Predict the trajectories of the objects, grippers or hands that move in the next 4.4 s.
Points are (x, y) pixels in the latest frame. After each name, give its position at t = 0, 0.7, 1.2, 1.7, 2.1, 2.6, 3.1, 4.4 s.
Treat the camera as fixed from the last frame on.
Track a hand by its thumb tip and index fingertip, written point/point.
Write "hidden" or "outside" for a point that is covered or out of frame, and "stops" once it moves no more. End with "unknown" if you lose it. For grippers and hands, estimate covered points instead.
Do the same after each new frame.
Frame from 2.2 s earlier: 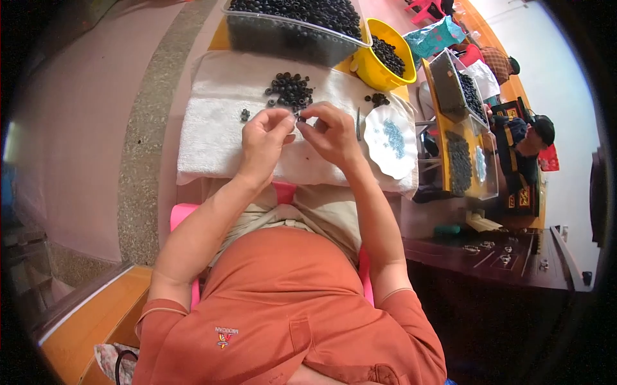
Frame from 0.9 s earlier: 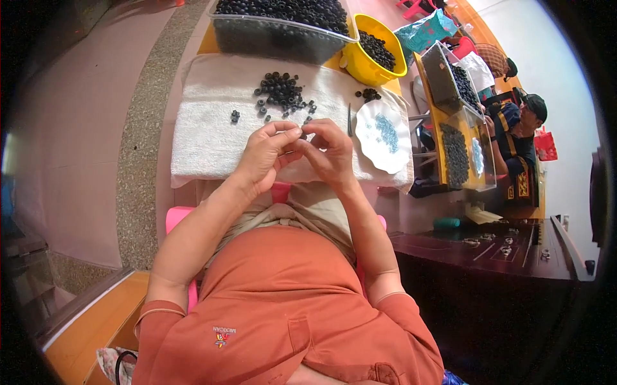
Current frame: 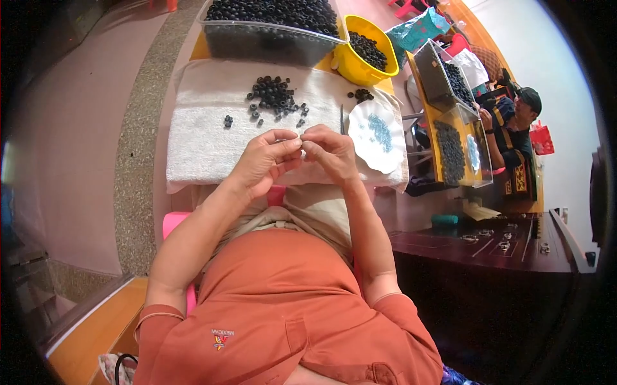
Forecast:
left hand: (296, 141)/(296, 137) (294, 139)/(299, 136) (297, 138)/(302, 143) (297, 136)/(303, 149) (299, 137)/(305, 151) (298, 137)/(304, 146) (297, 142)/(298, 141) (298, 144)/(297, 142)
right hand: (305, 148)/(301, 140) (295, 151)/(301, 135) (297, 152)/(300, 139) (297, 153)/(301, 142) (301, 150)/(303, 143) (301, 149)/(304, 137) (301, 152)/(301, 143) (369, 138)/(367, 134)

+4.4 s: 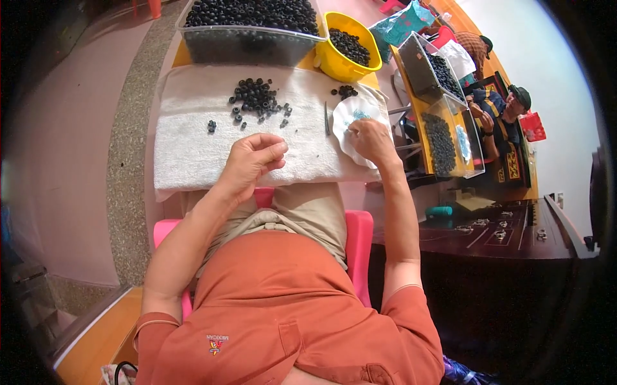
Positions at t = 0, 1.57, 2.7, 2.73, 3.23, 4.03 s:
left hand: (282, 145)/(282, 143) (296, 161)/(295, 160) (296, 163)/(292, 161) stops
right hand: (356, 134)/(353, 130) (305, 162)/(302, 162) (305, 169)/(303, 167) stops

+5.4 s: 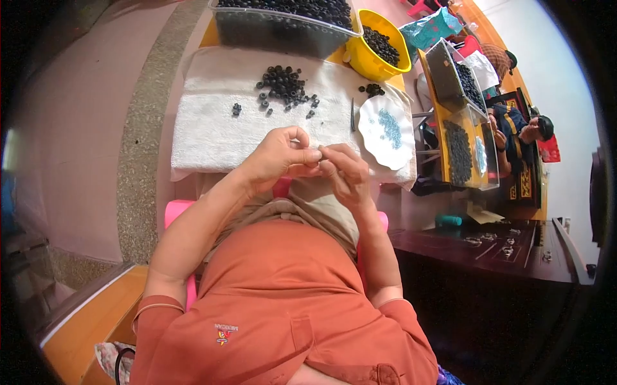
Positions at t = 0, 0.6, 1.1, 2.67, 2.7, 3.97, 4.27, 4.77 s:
small black plastic cap: (321, 151) (325, 124) (316, 101) hidden hidden hidden hidden hidden
left hand: (319, 154)/(311, 149) (314, 142)/(311, 137) (314, 143)/(314, 138) unknown
right hand: (322, 163)/(322, 152) (328, 132)/(325, 127) (318, 102)/(321, 97) (330, 118)/(329, 116) (330, 118)/(329, 116) (327, 132)/(322, 125) (325, 135)/(322, 130) (321, 142)/(317, 139)

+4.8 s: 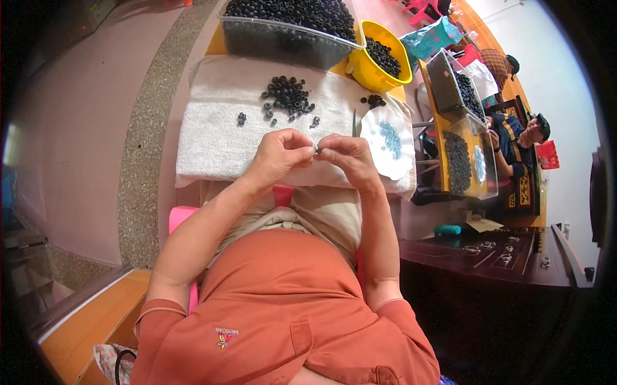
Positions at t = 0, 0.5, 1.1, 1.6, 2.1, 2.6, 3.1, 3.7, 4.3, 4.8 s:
right hand: (323, 152)/(319, 149) (322, 153)/(318, 150) (323, 157)/(319, 155) (317, 161)/(315, 148) (312, 156)/(316, 139) (313, 155)/(316, 143) (353, 130)/(355, 119) (357, 104)/(357, 95) (316, 111)/(315, 104) (301, 111)/(303, 101)

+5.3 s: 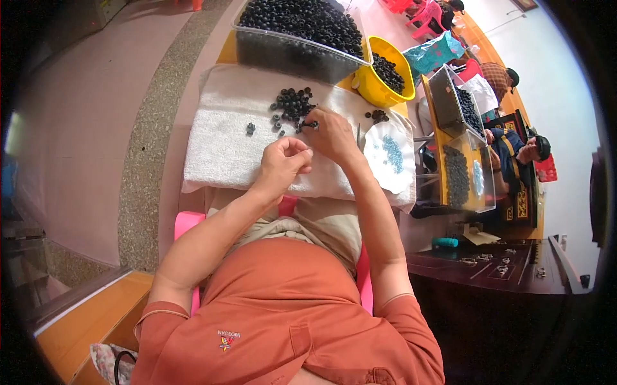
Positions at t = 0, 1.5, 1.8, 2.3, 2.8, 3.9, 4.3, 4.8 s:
left hand: (311, 152)/(307, 151) (315, 154)/(310, 152) (318, 160)/(312, 156) (321, 166)/(315, 157) (320, 169)/(315, 159) (317, 164)/(311, 156) stops
right hand: (308, 129)/(311, 123) (312, 167)/(315, 157) (313, 171)/(316, 162) (317, 174)/(318, 165) (315, 176)/(318, 168) (318, 172)/(323, 166) stops

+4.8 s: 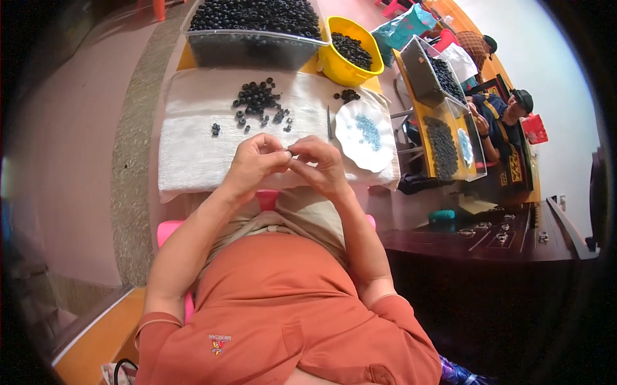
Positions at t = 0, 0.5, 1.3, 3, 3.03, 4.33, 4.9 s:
right hand: (291, 163)/(292, 151) (358, 141)/(356, 136) (353, 140)/(352, 139) (354, 142)/(351, 138) (354, 142)/(351, 138) (358, 140)/(357, 136) (361, 140)/(362, 134)

